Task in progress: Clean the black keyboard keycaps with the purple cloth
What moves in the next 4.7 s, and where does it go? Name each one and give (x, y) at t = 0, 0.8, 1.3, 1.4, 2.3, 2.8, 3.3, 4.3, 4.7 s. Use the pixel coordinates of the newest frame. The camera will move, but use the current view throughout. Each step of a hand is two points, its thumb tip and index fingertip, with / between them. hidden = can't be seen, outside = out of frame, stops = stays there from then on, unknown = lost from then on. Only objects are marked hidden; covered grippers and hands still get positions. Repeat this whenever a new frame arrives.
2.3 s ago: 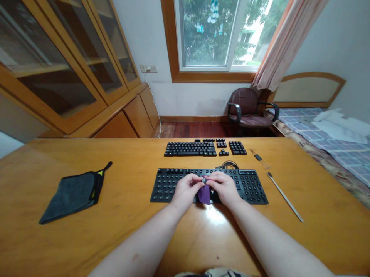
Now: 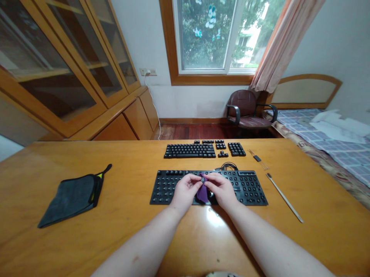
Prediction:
black keycap: (203, 180) (204, 182) (204, 182) (203, 182) (201, 180) (199, 179) (201, 178) (192, 171) (192, 172)
left hand: (202, 183)/(200, 180) (203, 184)/(201, 183) (203, 185)/(201, 181) (201, 186)/(201, 184) (201, 188)/(197, 192) (200, 183)/(197, 178) (199, 180)/(202, 175) (194, 171)/(196, 169) (194, 172)/(197, 168)

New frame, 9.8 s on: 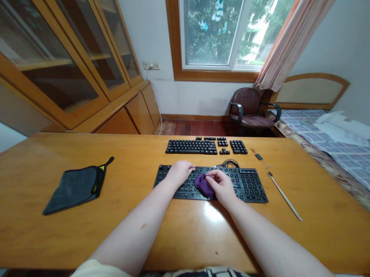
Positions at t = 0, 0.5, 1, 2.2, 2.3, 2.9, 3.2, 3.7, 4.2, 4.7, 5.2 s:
black keycap: (197, 138) (197, 138) (197, 137) (202, 171) (202, 173) (204, 176) (201, 173) (203, 175) stops
left hand: (194, 169)/(195, 168) (194, 153)/(195, 154) (198, 136)/(197, 137) (200, 169)/(201, 167) (199, 177)/(201, 174) (203, 181)/(205, 179) (201, 176)/(201, 176) (202, 178)/(202, 176) stops

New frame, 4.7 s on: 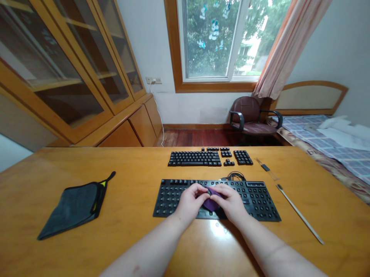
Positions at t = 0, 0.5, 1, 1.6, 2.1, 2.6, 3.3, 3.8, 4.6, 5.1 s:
left hand: (208, 195)/(206, 193) (208, 195)/(207, 193) (206, 191)/(207, 185) (209, 195)/(210, 186) (205, 192)/(209, 187) (206, 192)/(207, 192) (207, 193)/(208, 194) (208, 196)/(211, 189) (205, 199)/(209, 194) (203, 201)/(209, 196)
right hand: (211, 196)/(208, 189) (213, 194)/(212, 195) (214, 192)/(210, 191) (213, 192)/(210, 190) (212, 193)/(210, 188) (211, 194)/(209, 189) (211, 195)/(209, 190) (214, 191)/(211, 191) (211, 195)/(212, 194) (209, 198)/(213, 197)

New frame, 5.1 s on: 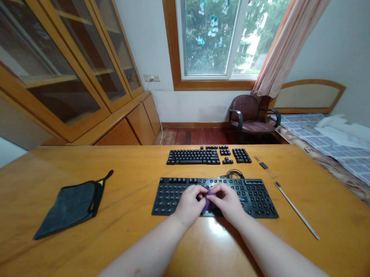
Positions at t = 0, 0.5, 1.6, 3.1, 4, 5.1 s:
purple cloth: (208, 202) (212, 198) (213, 211) (209, 199) stops
black keycap: (207, 191) (207, 191) (208, 192) (201, 178) (198, 180) hidden
left hand: (202, 199)/(208, 194) (206, 195)/(208, 191) (204, 196)/(207, 191) (200, 190)/(194, 175) (200, 190)/(194, 176) (195, 160)/(193, 157)
right hand: (208, 196)/(212, 195) (214, 187)/(218, 189) (209, 195)/(209, 189) (203, 180)/(200, 176) (200, 181)/(199, 179) (200, 180)/(201, 184)

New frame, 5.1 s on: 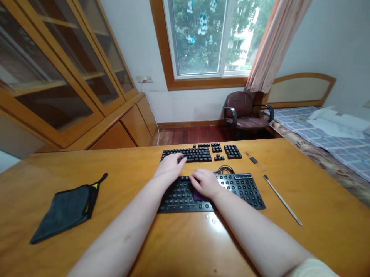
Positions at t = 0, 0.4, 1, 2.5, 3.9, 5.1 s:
purple cloth: (198, 196) hidden hidden (195, 188) (192, 182) (191, 183)
black keycap: (194, 145) hidden hidden (189, 175) (189, 175) (188, 172)
left hand: (185, 159)/(184, 156) (193, 140)/(192, 142) (196, 146)/(194, 147) (187, 177)/(189, 170) (188, 177)/(190, 173) (186, 175)/(188, 170)
right hand: (191, 178)/(192, 182) (188, 182)/(191, 186) (187, 183)/(190, 186) (195, 169)/(194, 168) (195, 168)/(199, 168) (190, 176)/(189, 171)

